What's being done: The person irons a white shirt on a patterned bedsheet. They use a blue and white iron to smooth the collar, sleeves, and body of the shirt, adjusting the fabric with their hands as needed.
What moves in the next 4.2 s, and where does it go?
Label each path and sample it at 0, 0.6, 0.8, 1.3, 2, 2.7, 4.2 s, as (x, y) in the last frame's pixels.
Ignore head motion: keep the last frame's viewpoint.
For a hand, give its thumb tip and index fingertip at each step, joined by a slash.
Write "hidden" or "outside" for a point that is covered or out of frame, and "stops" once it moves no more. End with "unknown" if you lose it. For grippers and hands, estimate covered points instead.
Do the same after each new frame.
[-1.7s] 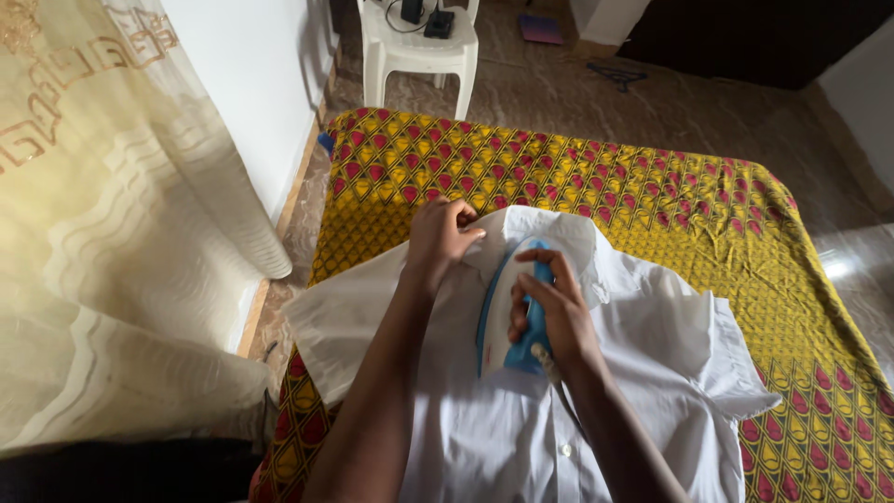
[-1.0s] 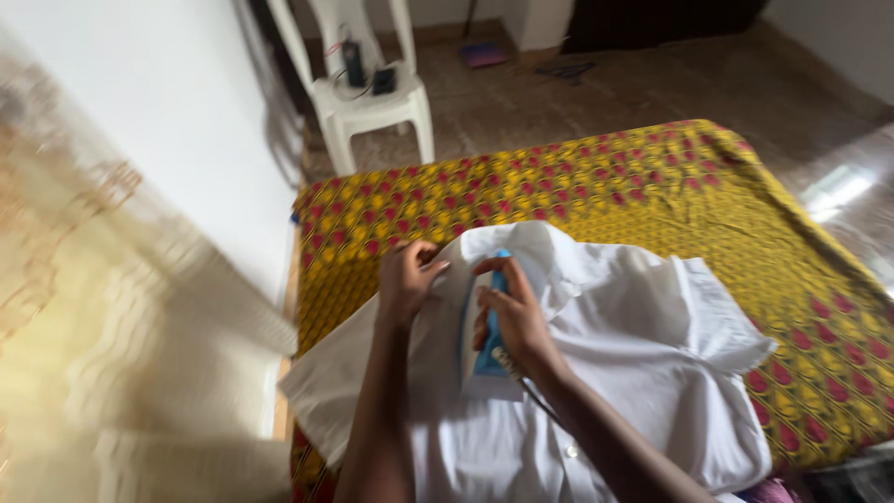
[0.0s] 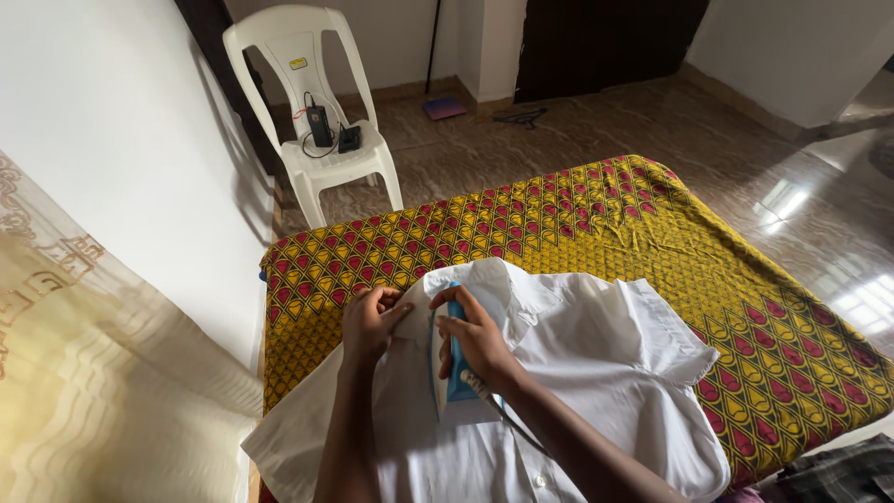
blue and white iron: (457, 358) (453, 376) (456, 381) (459, 372) (457, 387) (593, 470) (655, 450)
white short-sleeved shirt: (510, 416) (510, 415) (511, 413) (515, 412) (514, 425) (500, 438) (512, 447)
left hand: (412, 306)/(397, 296) (410, 307)/(396, 297) (410, 306)/(396, 295) (412, 306)/(398, 296) (412, 310)/(397, 299) (413, 295)/(390, 297) (546, 284)/(516, 268)
right hand: (439, 320)/(433, 306) (436, 338)/(433, 324) (436, 339)/(433, 324) (439, 334)/(438, 319) (437, 355)/(432, 336) (576, 441)/(555, 429) (635, 418)/(614, 407)

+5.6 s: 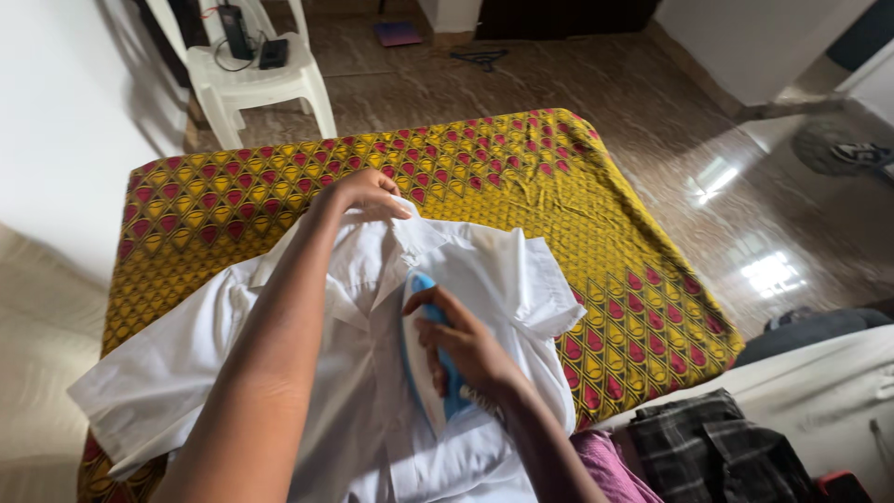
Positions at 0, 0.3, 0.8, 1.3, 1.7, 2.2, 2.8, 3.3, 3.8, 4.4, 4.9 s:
blue and white iron: (434, 355) (471, 387) (468, 402) (412, 317) (411, 426) (558, 418) (610, 253) (619, 270) stops
white short-sleeved shirt: (372, 384) (370, 386) (370, 383) (352, 397) (352, 397) (352, 397) (352, 397) (352, 397) (367, 368) (329, 388) (328, 429)
left hand: (403, 215)/(396, 210) (399, 219)/(391, 212) (361, 216)/(338, 195) (229, 291)/(203, 274) (240, 300)/(212, 277) (235, 307)/(211, 283) (234, 302)/(210, 281) (221, 297)/(210, 277) (239, 284)/(230, 268) (212, 197)/(198, 192) (323, 322)/(318, 296)
right hand: (418, 327)/(409, 314) (459, 359)/(448, 344) (472, 352)/(465, 342) (420, 255)/(415, 246) (418, 385)/(404, 371) (567, 378)/(552, 356) (607, 210)/(597, 201) (599, 191)/(606, 172) (490, 248)/(485, 223) (470, 177)/(468, 154) (339, 386)/(323, 381)

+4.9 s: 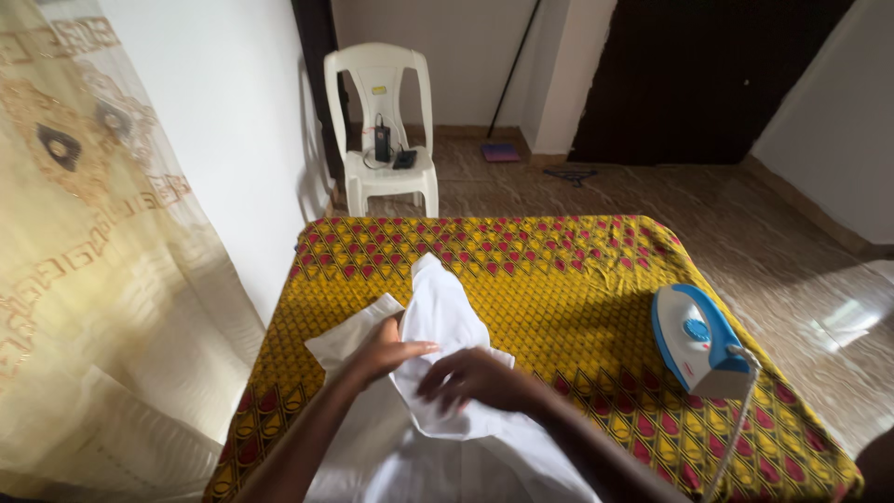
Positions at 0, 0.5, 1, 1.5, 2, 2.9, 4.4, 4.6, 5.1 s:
white short-sleeved shirt: (440, 412) (473, 398) (471, 320) (422, 237) (448, 261) (455, 301) (447, 372) (440, 368) (435, 369)
left hand: (431, 348)/(426, 331) (435, 305)/(456, 317) (371, 107)/(388, 131) (194, 38)/(200, 12) (278, 21)/outside (379, 141)/(381, 134) (290, 462)/(271, 473) (287, 465)/(278, 481) (288, 487)/(339, 462)
right hand: (441, 397)/(426, 394) (467, 328)/(457, 313) (511, 181)/(506, 160) (608, 112)/(612, 90) (731, 114)/(742, 91) (595, 202)/(606, 189) (647, 465)/(668, 454) (635, 459)/(652, 441) outside

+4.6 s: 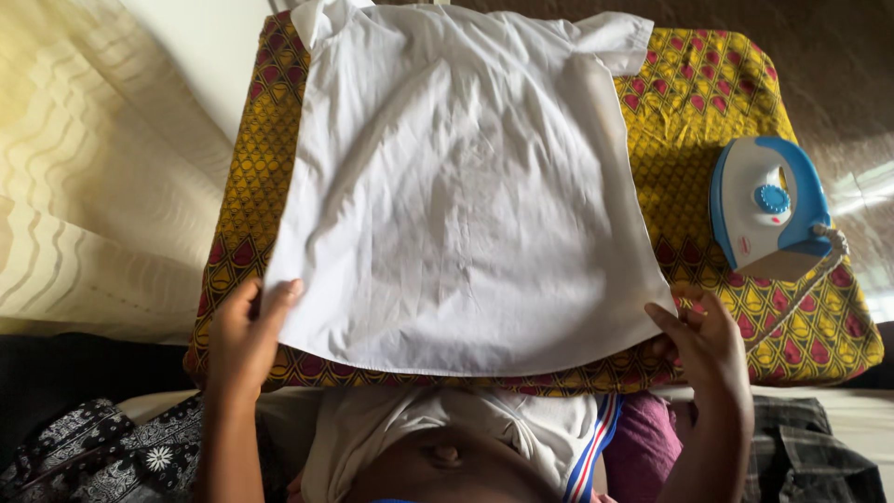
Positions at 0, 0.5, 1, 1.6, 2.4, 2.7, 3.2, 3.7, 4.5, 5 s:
blue and white iron: (770, 207) (770, 207) (770, 207) (770, 207) (770, 207) (770, 207) (770, 207) (770, 207) (767, 200) (525, 267)
left hand: (286, 282)/(279, 295) (287, 306)/(342, 285) (388, 328)/(393, 313) (451, 348)/(448, 335) (314, 356)/(322, 378) (281, 280)/(255, 298) (291, 282)/(265, 294) (426, 277)/(426, 250) (478, 404)/(474, 378) (409, 287)/(406, 254)
right hand: (650, 308)/(669, 292) (492, 376)/(486, 336) (516, 319)/(518, 309) (494, 361)/(491, 343) (573, 359)/(565, 345) (707, 295)/(716, 299) (676, 296)/(694, 307) (559, 293)/(586, 251) (772, 173)/(801, 135) (547, 262)/(543, 240)

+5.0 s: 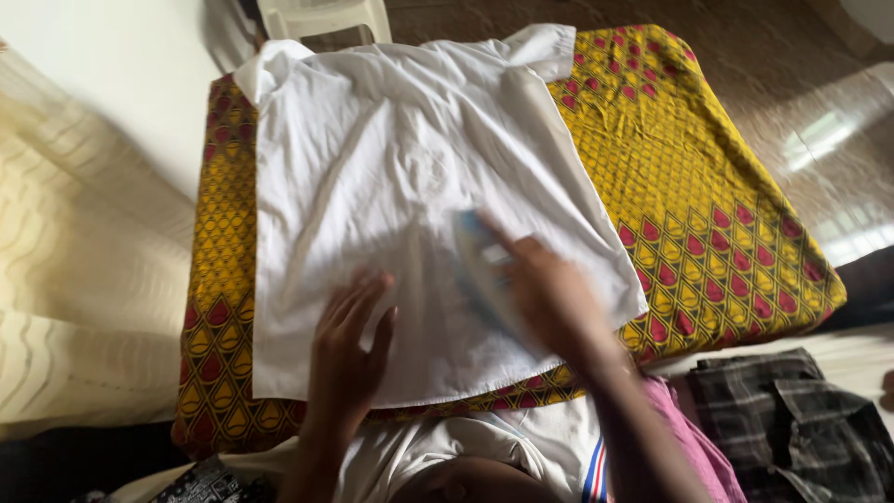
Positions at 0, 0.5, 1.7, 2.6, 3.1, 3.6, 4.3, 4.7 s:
blue and white iron: (496, 277) (554, 206) (589, 255) (482, 217) (459, 346) (420, 238) (397, 312) (368, 256)
left hand: (388, 313)/(381, 282) (396, 310)/(373, 268) (395, 314)/(372, 273) (394, 306)/(374, 265) (389, 309)/(378, 266) (385, 308)/(370, 266) (312, 202)/(274, 199) (295, 163)/(275, 174)
right hand: (517, 268)/(511, 248) (551, 189)/(533, 141) (581, 225)/(568, 180) (478, 172)/(478, 145) (477, 334)/(476, 279) (430, 190)/(418, 163) (423, 295)/(409, 255) (396, 221)/(386, 212)

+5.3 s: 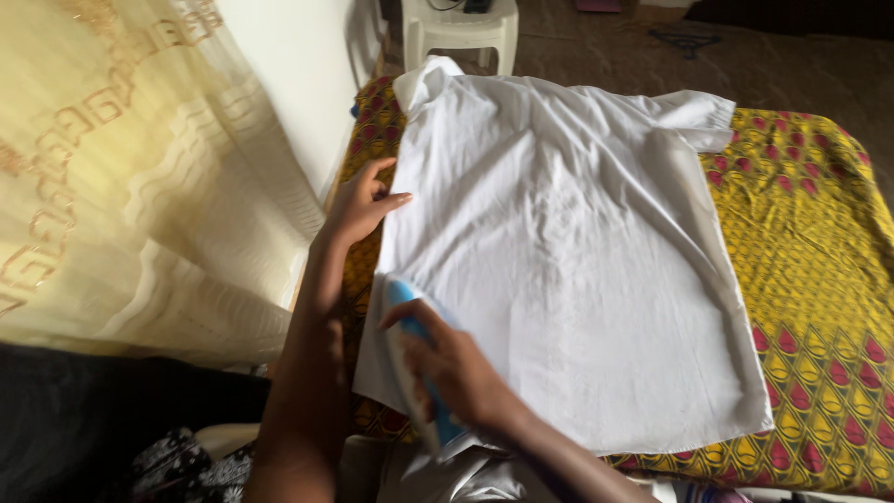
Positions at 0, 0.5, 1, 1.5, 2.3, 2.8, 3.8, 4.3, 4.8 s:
blue and white iron: (422, 370) (475, 288) (406, 334) (433, 227) (395, 346) (395, 387) (465, 344) (528, 361) (693, 328)
left hand: (412, 200)/(393, 157) (406, 184)/(386, 159) (329, 159)/(326, 157) (320, 161)/(318, 159) (219, 332)/(221, 315) (268, 352)/(270, 332) (395, 296)/(388, 263) stops
right hand: (409, 340)/(391, 329) (478, 244)/(468, 231) (400, 293)/(387, 279) (419, 178)/(408, 173) (380, 319)/(357, 303) (372, 365)/(350, 350) (450, 314)/(430, 299) (511, 326)/(493, 308) (705, 286)/(690, 266)

